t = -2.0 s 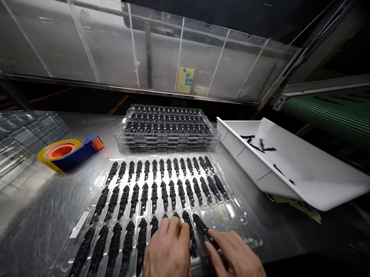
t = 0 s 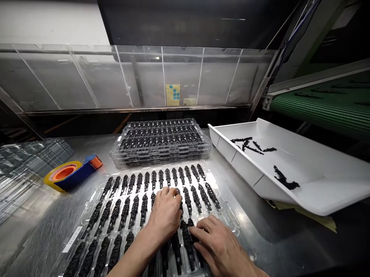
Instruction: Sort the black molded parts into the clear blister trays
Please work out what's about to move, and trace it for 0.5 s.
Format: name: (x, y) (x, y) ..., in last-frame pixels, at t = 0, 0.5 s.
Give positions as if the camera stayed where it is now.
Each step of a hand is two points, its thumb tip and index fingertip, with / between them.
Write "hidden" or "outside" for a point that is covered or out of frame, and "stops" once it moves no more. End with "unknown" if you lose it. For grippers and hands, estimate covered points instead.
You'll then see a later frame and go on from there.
left hand: (178, 208)/(182, 205) (182, 177)/(186, 177)
right hand: (202, 242)/(192, 239) (269, 164)/(270, 162)

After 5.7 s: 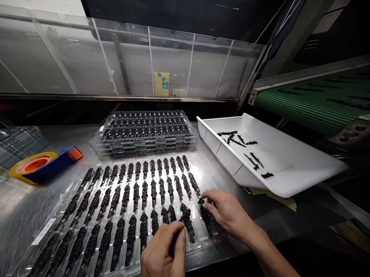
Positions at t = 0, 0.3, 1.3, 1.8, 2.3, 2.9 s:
black molded part: (187, 222) (195, 214) (196, 218) stops
left hand: (182, 233)/(185, 227) (200, 227)/(199, 212) (197, 226)/(199, 215) (167, 223)/(173, 215) (172, 219)/(182, 223) (169, 221)/(176, 214)
right hand: (204, 203)/(200, 199) (210, 208)/(202, 201) (213, 221)/(201, 208) (210, 217)/(202, 203) stops

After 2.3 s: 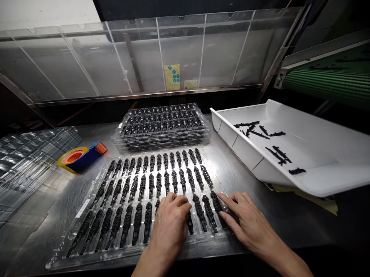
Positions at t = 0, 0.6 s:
left hand: (184, 209)/(195, 213) (181, 210)/(188, 204)

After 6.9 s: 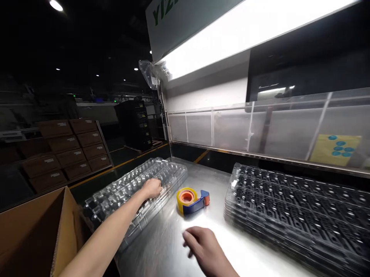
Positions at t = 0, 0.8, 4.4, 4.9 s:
empty clear blister tray: (133, 189) (136, 190) outside outside
left hand: (162, 189)/(159, 189) (162, 188)/(156, 189) outside/(207, 249) (227, 270)/(222, 242)
right hand: (170, 227)/(175, 237) (153, 198)/(152, 204) unknown

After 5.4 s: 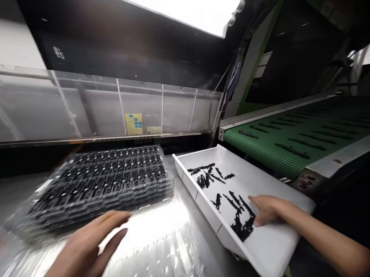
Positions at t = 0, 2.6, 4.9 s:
right hand: (259, 221)/(248, 201) (247, 240)/(233, 205) (298, 149)/(286, 136)

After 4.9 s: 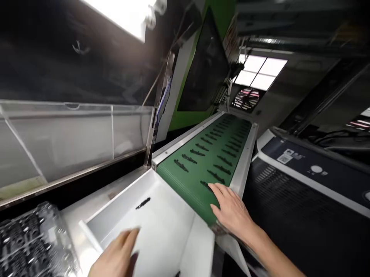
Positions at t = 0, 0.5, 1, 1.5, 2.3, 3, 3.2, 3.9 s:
bunch of black molded parts: (207, 185) (218, 171) (224, 157) (225, 152) (224, 157) (176, 275) outside hidden
bunch of black molded parts: hidden (202, 148) (207, 141) (208, 139) (205, 149) (143, 204) (145, 223) hidden
right hand: (213, 208)/(206, 191) (221, 177)/(222, 175) (229, 161)/(228, 159) (229, 157)/(229, 155) (232, 162)/(230, 160) outside/(182, 276) outside unknown

